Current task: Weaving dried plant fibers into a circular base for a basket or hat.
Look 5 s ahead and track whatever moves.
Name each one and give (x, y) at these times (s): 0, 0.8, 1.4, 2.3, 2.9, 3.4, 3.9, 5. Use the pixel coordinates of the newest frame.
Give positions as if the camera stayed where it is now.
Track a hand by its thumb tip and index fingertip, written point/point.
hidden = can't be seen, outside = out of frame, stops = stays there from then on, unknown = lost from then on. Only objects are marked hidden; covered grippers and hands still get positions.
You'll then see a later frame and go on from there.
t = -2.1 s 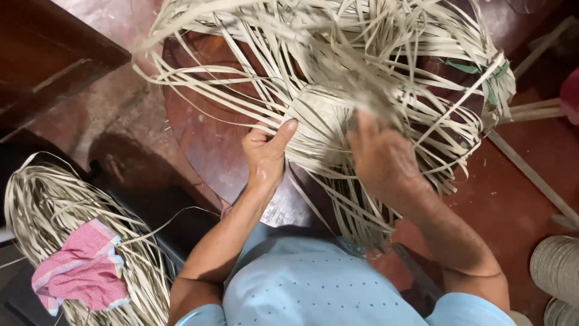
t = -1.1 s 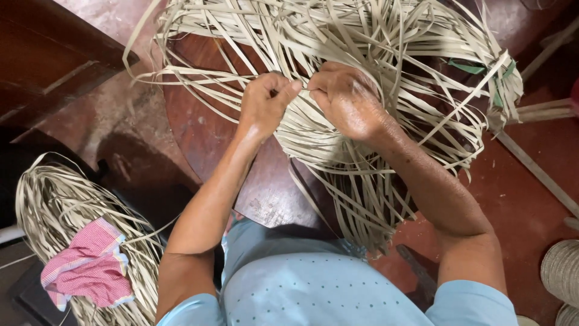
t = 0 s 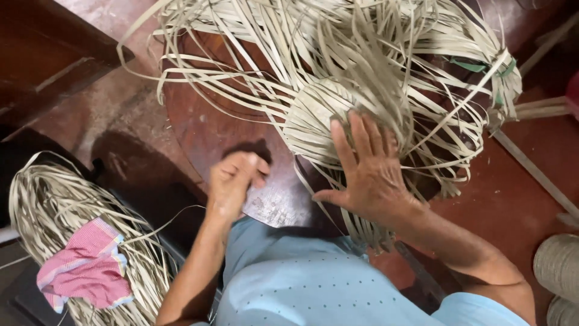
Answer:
woven fiber base with long loose strands: (324, 120) (340, 127) (347, 130) (350, 120) (370, 120) (401, 114) (383, 121) (330, 112)
left hand: (254, 154)/(265, 164) (265, 134)/(272, 135) (307, 139)/(312, 133) (290, 146)/(297, 136) (352, 101)/(393, 116) (360, 55)/(407, 85) (322, 103)/(385, 121) (258, 42)/(260, 41)
right hand: (312, 192)/(335, 118) (383, 134)/(374, 123) (319, 183)/(314, 164) (410, 130)/(425, 93) (423, 112)/(441, 90) (438, 128)/(477, 97) (473, 155)/(471, 149) (328, 138)/(337, 116)

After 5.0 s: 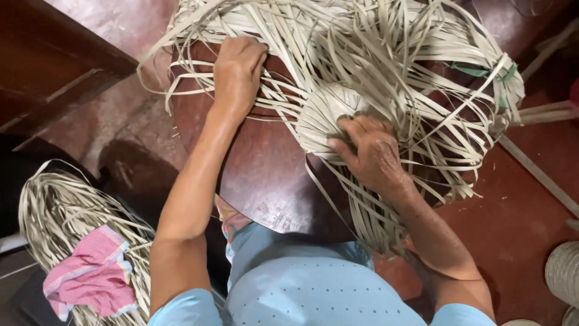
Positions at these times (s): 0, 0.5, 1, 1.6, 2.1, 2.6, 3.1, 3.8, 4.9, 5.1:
single dried fiber strip: hidden hidden (99, 75) (216, 168) (262, 160) (285, 161) (207, 172) (236, 167) (248, 151) (253, 138)
left hand: (262, 51)/(265, 51) (259, 48)/(262, 55) (34, 112)/(54, 107) (300, 171)/(299, 168) (252, 133)/(263, 138) (314, 165)/(312, 159) (289, 186)/(290, 176) (314, 148)/(319, 146) (155, 78)/(170, 77) (152, 76)/(163, 82)
right hand: (332, 144)/(340, 122) (330, 136)/(326, 123) (332, 136)/(327, 125) (308, 172)/(300, 160) (319, 182)/(322, 189) (339, 217)/(337, 169) (319, 230)/(306, 169) (305, 183)/(304, 153) (374, 200)/(367, 210) (403, 197)/(398, 202)

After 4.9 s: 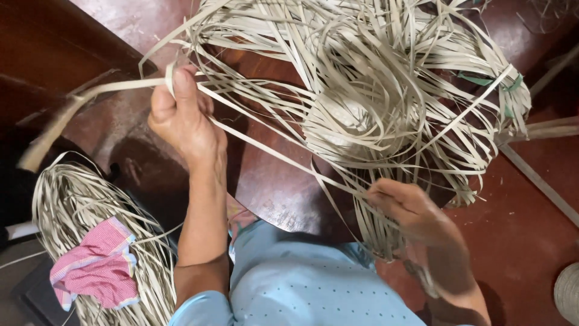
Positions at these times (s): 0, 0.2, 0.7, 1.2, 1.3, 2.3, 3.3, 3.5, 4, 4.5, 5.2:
woven fiber base with long loose strands: (342, 122) (342, 122) (342, 122) (342, 122) (342, 122) (342, 122) (342, 122) (342, 122) (342, 122) (342, 122) (334, 132)
single dried fiber strip: (258, 145) (263, 134) (260, 163) (275, 139) (274, 142) (395, 232) (273, 129) (284, 124) (288, 146) (296, 120) (302, 132)
left hand: (175, 72)/(188, 71) (172, 70)/(181, 77) (323, 157)/(318, 155) (223, 85)/(227, 101) (211, 77)/(216, 94) (94, 81)/(48, 96) (262, 169)/(267, 163) (267, 157)/(271, 151) (283, 159)/(281, 166) (286, 131)/(290, 130) (294, 137)/(296, 137)
right hand: (379, 200)/(371, 210) (407, 197)/(402, 203) (317, 181)/(319, 165) (352, 194)/(355, 216) (358, 196)/(360, 218) (349, 148)/(348, 160) (318, 90)/(320, 109) (273, 156)/(276, 149) (320, 90)/(313, 87) unknown

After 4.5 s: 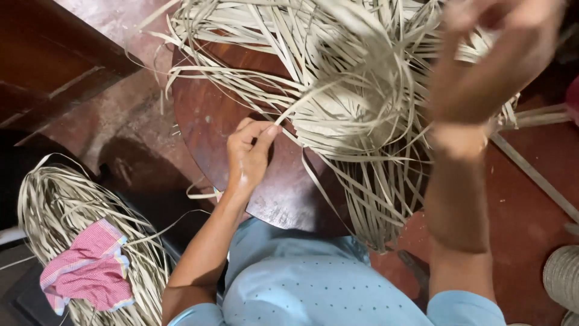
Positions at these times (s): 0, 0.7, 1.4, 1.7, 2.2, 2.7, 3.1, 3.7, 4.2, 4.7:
woven fiber base with long loose strands: (330, 118) (324, 127) (314, 144) (316, 139) (317, 140) (323, 135) (325, 132) (322, 127) (318, 130) (315, 126)
single dried fiber strip: (285, 116) (291, 128) (264, 134) (264, 132) (277, 128) (236, 141) (230, 141) (230, 141) (229, 137) (224, 129)
left hand: (275, 128)/(279, 127) (283, 134)/(285, 133) (278, 141)/(277, 151) (280, 139)/(277, 152) (282, 137)/(283, 142) (290, 134)/(289, 135) (285, 133)/(287, 142) (284, 128)/(288, 135) (281, 130)/(284, 125) (280, 127)/(281, 130)

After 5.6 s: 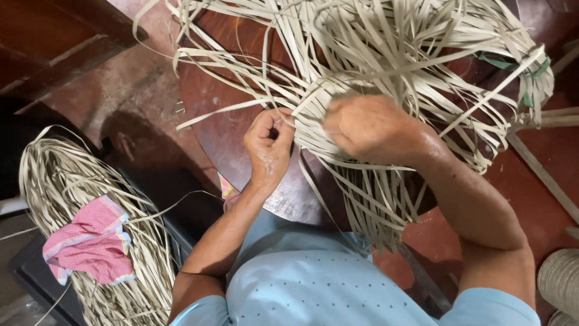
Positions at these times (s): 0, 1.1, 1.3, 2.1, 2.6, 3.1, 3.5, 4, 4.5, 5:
right hand: (330, 128)/(341, 145) (308, 127)/(323, 130) (310, 124)/(311, 126) (300, 105)/(282, 102) (317, 81)/(317, 90) (293, 117)/(294, 124) (288, 113)/(286, 106) (299, 128)/(295, 123) (332, 118)/(334, 119) (311, 133)/(318, 134)

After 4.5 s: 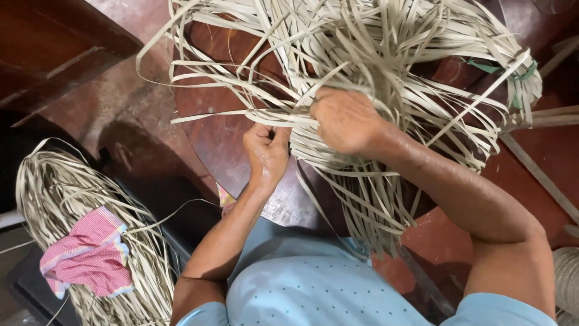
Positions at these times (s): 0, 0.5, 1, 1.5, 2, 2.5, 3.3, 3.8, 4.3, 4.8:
left hand: (287, 121)/(290, 131) (286, 121)/(286, 131) (286, 121)/(281, 132) (288, 116)/(274, 139) (290, 118)/(276, 140) (290, 121)/(291, 130) (292, 113)/(293, 117) (283, 114)/(286, 124) (301, 114)/(298, 118) (298, 115)/(278, 145)
right hand: (325, 126)/(327, 127) (304, 142)/(312, 142) (295, 116)/(286, 111) (298, 97)/(301, 115) (286, 116)/(284, 109) (307, 134)/(291, 119) (310, 127)/(316, 128) (287, 106)/(281, 118) (281, 102)/(284, 109) (281, 107)/(305, 87)

